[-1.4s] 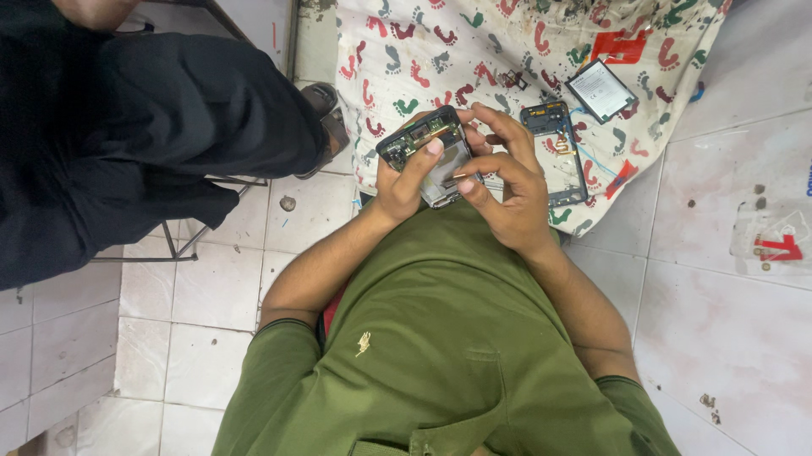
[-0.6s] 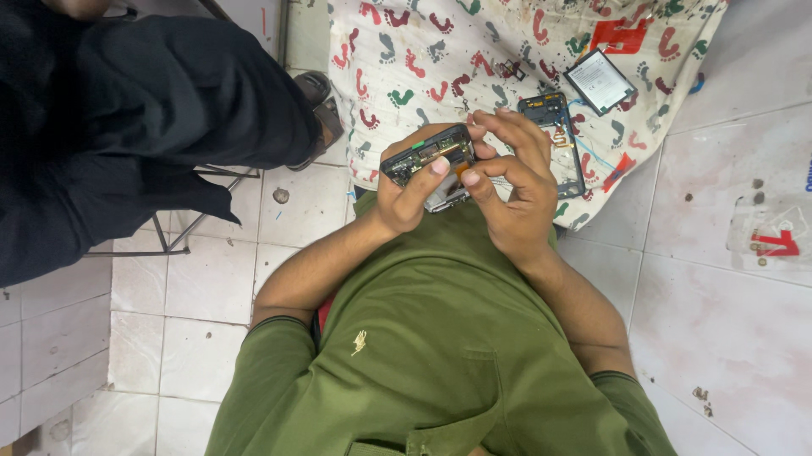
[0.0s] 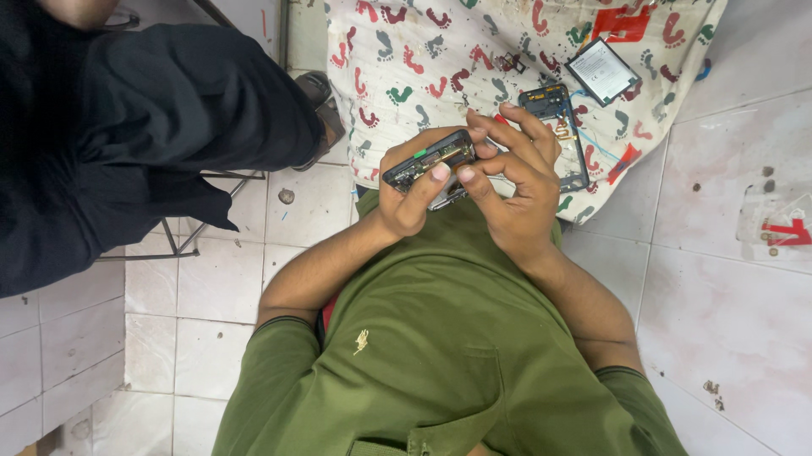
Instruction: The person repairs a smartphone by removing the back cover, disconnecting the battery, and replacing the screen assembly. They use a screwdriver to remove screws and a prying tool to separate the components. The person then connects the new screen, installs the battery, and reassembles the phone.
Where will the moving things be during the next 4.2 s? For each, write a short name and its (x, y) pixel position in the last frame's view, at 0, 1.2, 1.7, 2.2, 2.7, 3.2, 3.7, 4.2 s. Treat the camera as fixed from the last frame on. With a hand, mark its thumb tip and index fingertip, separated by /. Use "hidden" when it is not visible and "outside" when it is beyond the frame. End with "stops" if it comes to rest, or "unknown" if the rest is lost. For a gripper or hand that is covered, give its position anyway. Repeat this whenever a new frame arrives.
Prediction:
opened smartphone body: (431, 167) (444, 173) (444, 176) (450, 178) (447, 181) (455, 183) (458, 178) (460, 174)
left hand: (441, 168)/(471, 134) (451, 173)/(482, 143) (451, 178)/(483, 143) (456, 183)/(483, 149) (453, 182)/(483, 160) (463, 193)/(482, 149) (453, 179)/(487, 153) (461, 195)/(488, 154)
right hand: (457, 172)/(468, 172) (474, 177)/(504, 156) (475, 181)/(505, 153) (472, 183)/(495, 139) (477, 183)/(491, 134) (481, 186)/(498, 150) stops

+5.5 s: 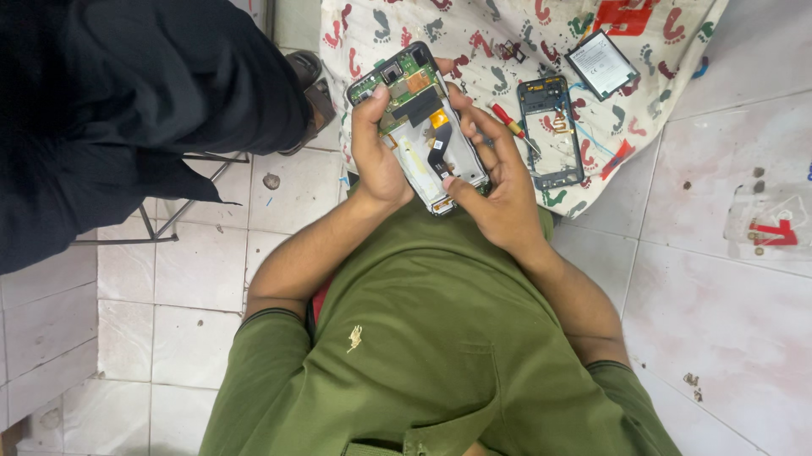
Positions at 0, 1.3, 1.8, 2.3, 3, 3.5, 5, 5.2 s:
opened smartphone body: (420, 128) (466, 94) (461, 99) (467, 102) (480, 113) (482, 119) (391, 68) (396, 75)
left hand: (376, 86)/(449, 62) (468, 126)/(458, 70) (467, 120)/(457, 75) (471, 128)/(465, 85) (479, 139)/(476, 90) (480, 143)/(477, 99) (384, 69)/(381, 42) (391, 76)/(385, 46)
right hand: (448, 185)/(469, 109) (479, 146)/(512, 87) (478, 152)/(507, 90) (479, 144)/(498, 103) (494, 134)/(507, 105) (503, 133)/(507, 119) (491, 152)/(498, 132) (487, 152)/(493, 142)

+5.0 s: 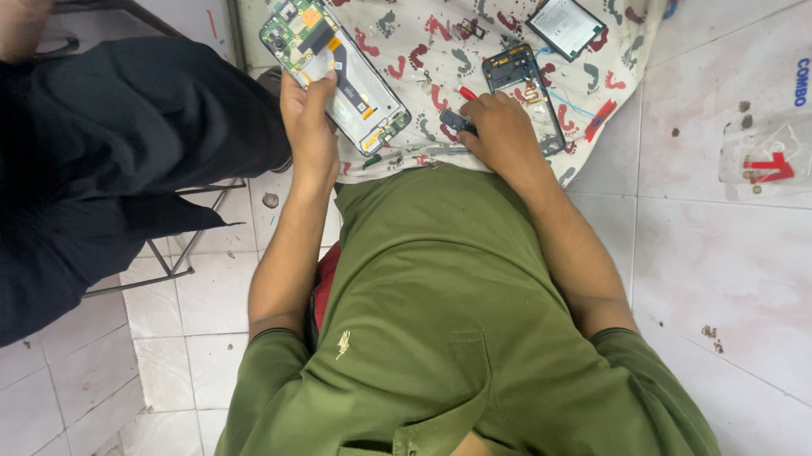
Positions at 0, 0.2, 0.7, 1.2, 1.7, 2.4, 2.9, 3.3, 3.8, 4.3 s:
opened smartphone body: (336, 76) (342, 81) (351, 79) (366, 79) (386, 73) (459, 168) (466, 176) (467, 181) (467, 187) (467, 189)
small black plastic cover piece: (457, 122) (456, 128) (464, 123) (473, 115) (455, 131) (523, 94) (539, 124) (539, 140) (539, 157) (541, 159)
left hand: (329, 78)/(321, 52) (337, 84)/(325, 55) (354, 99)/(322, 54) (375, 113)/(331, 62) (389, 152)/(350, 83) (437, 141)/(437, 89) (437, 163)/(442, 131) (434, 171)/(441, 147) (434, 174)/(439, 156) (434, 175)/(442, 158)
right hand: (461, 136)/(463, 115) (456, 136)/(459, 125) (462, 135)/(476, 100) (470, 118)/(502, 74) (465, 110)/(453, 107) (496, 123)/(504, 129) (494, 160)/(513, 146) (489, 175)/(511, 160) (486, 187)/(511, 171) (487, 189)/(511, 174)

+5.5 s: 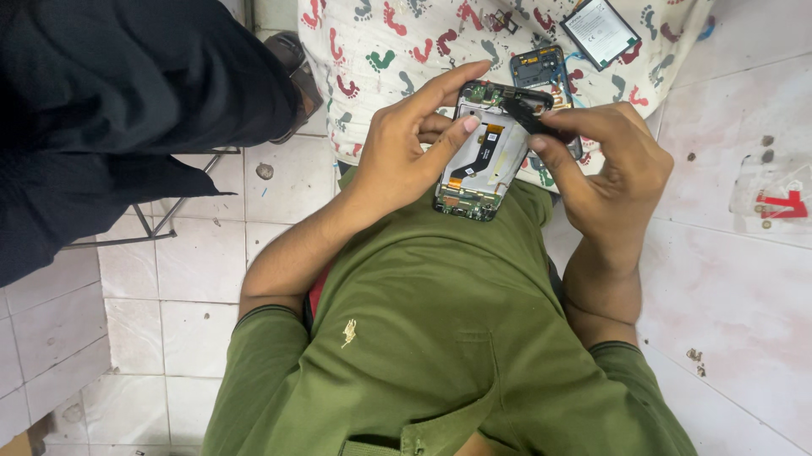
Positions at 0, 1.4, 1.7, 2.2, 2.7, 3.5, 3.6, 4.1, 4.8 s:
opened smartphone body: (487, 149) (495, 160) stops
small black plastic cover piece: (532, 119) (544, 125) stops
left hand: (472, 121)/(478, 62) (494, 143)/(490, 114) (494, 148)/(492, 114) (494, 147)/(492, 115) (493, 150)/(493, 117) (493, 149)/(497, 117) (490, 150)/(494, 118) stops
right hand: (535, 136)/(557, 116) (564, 134)/(583, 125) stops

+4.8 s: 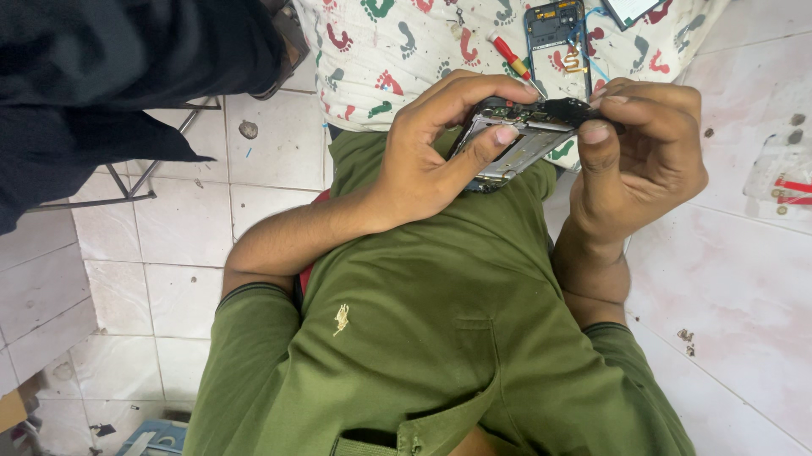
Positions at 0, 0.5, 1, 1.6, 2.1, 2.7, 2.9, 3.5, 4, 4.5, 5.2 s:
opened smartphone body: (513, 141) (516, 135) (531, 132) (523, 139) (519, 141) (520, 145) (521, 147) (519, 148) (520, 147) (517, 138) (522, 140)
small black plastic cover piece: (572, 110) (593, 90) (583, 96) (577, 110) (575, 111) (566, 115) (566, 116) (565, 121) (566, 116) (571, 95) (560, 104)
left hand: (505, 134)/(513, 101) (510, 128)/(514, 60) (510, 148)/(531, 83) (513, 154)/(532, 93) (512, 156)/(524, 98) (507, 159)/(520, 101) (507, 159)/(520, 101) (507, 160)/(520, 106) (506, 155)/(521, 106) (508, 134)/(514, 72) (516, 150)/(523, 89)
right hand: (589, 120)/(612, 104) (578, 124)/(597, 87) (535, 130)/(584, 81) (527, 141)/(581, 97) (520, 146)/(578, 103) (523, 142)/(568, 104) (524, 142)/(568, 106) (522, 144)/(568, 110) (522, 138)/(565, 101) (557, 118)/(572, 109) (530, 124)/(555, 108)

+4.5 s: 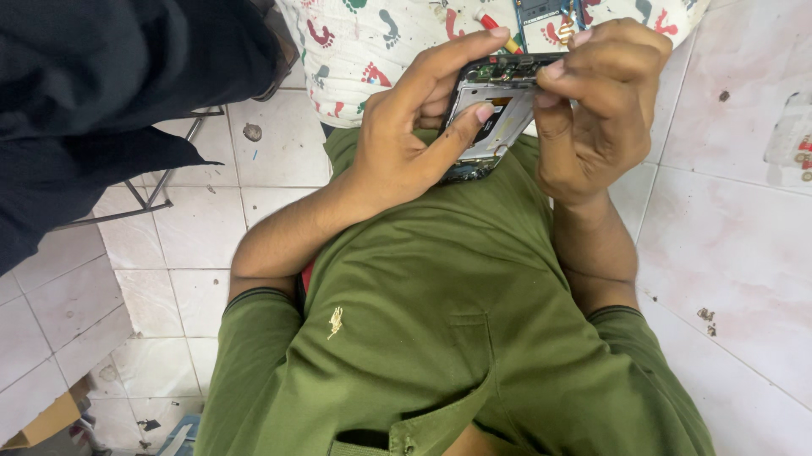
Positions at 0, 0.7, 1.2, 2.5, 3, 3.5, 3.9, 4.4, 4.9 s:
opened smartphone body: (492, 114) (498, 115) (494, 119) (407, 66) (417, 83) (414, 90) stops
small black plastic cover piece: (546, 61) (536, 72) (511, 83) outside (419, 6) (419, 15) (422, 14) (428, 16) (428, 19)
red and yellow screwdriver: (496, 29) (496, 29) (496, 29) (498, 23) outside outside outside (544, 22) (542, 19)
left hand: (485, 110)/(480, 42) (490, 127)/(490, 59) (460, 103)/(474, 64) outside outside outside/(410, 2) (396, 2)/outside (406, 3)/outside (408, 2)/(430, 5)
right hand: (533, 87)/(548, 75) (508, 97)/(532, 76) (537, 95)/(563, 33) (512, 49)/(516, 27) (556, 27)/outside outside outside (485, 19)/(613, 30) (483, 19)/(613, 23)

